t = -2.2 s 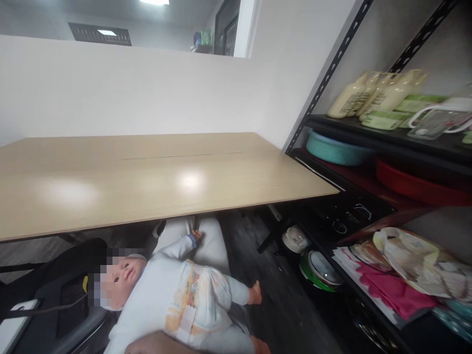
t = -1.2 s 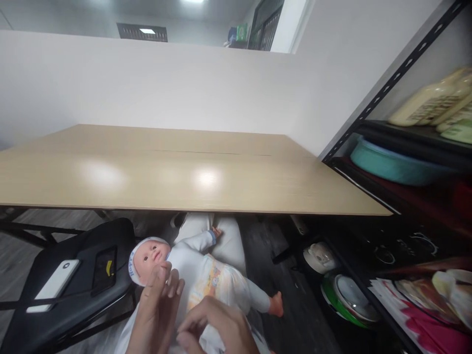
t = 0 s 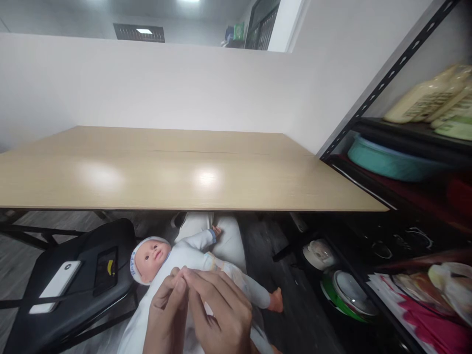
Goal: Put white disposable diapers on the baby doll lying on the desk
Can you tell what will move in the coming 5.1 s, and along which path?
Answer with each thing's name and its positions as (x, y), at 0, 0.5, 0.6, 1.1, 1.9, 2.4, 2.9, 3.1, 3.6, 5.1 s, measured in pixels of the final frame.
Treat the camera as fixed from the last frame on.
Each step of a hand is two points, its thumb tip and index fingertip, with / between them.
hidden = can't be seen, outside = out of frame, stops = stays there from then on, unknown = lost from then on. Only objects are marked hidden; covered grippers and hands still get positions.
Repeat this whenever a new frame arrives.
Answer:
left hand: (185, 279)/(187, 284) (180, 270)/(189, 268) (181, 271)/(190, 271) (189, 278)/(191, 277) (198, 293)/(198, 278) (185, 272)/(192, 281) (191, 278)/(193, 305) (193, 279)/(195, 309) (196, 279)/(199, 291) (183, 277)/(187, 304)
right hand: (196, 279)/(183, 275) (194, 270)/(188, 265) (193, 269)/(188, 264) (195, 269)/(189, 270) (208, 269)/(203, 270) (209, 285)/(205, 285) (206, 279)/(195, 279) (208, 281)/(195, 278) (210, 279)/(196, 274) (229, 269)/(224, 258)

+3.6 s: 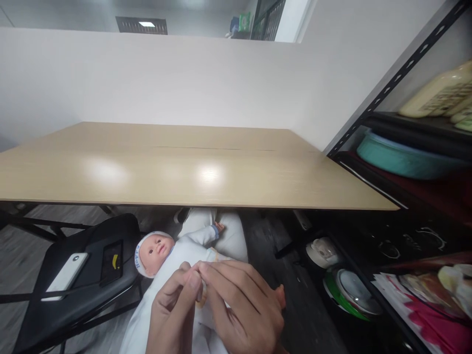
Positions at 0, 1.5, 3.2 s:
baby doll in white outfit: (192, 261) (192, 261) (196, 276)
left hand: (200, 273)/(202, 284) (186, 270)/(190, 297) (243, 291)/(245, 271)
right hand: (213, 273)/(200, 268) (231, 265)/(227, 253) unknown

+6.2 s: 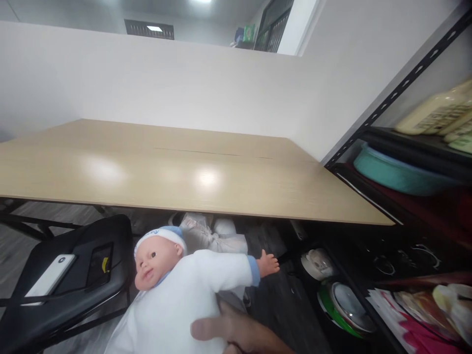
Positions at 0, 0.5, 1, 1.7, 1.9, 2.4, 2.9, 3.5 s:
baby doll in white outfit: (174, 329) (200, 275) (227, 219) (240, 210) (233, 183) (233, 173) (220, 169) (211, 180)

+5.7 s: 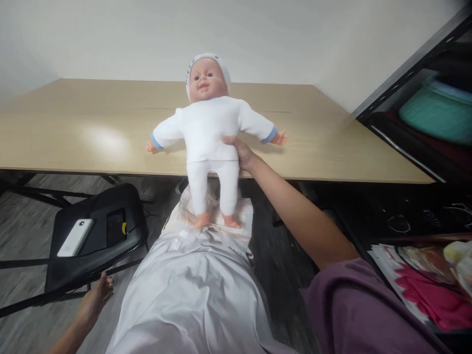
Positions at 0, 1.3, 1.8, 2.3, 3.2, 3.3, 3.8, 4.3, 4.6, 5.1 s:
left hand: (105, 270)/(111, 284) (198, 252)/(198, 253) (196, 253)/(197, 244) (199, 255)/(197, 252) (192, 244)/(189, 247) (199, 249)/(194, 245) (200, 249)/(197, 251) (116, 254)/(116, 268) (110, 260)/(107, 260) (196, 261)/(203, 252)

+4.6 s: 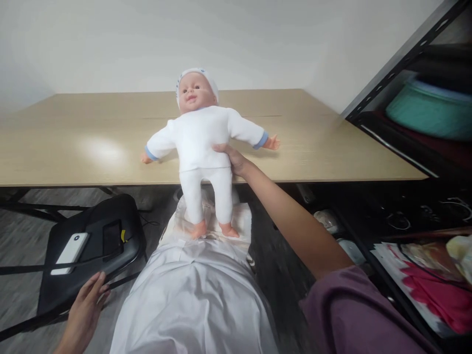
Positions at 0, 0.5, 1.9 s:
left hand: (105, 276)/(103, 276) (194, 273)/(201, 263) (181, 289)/(188, 283)

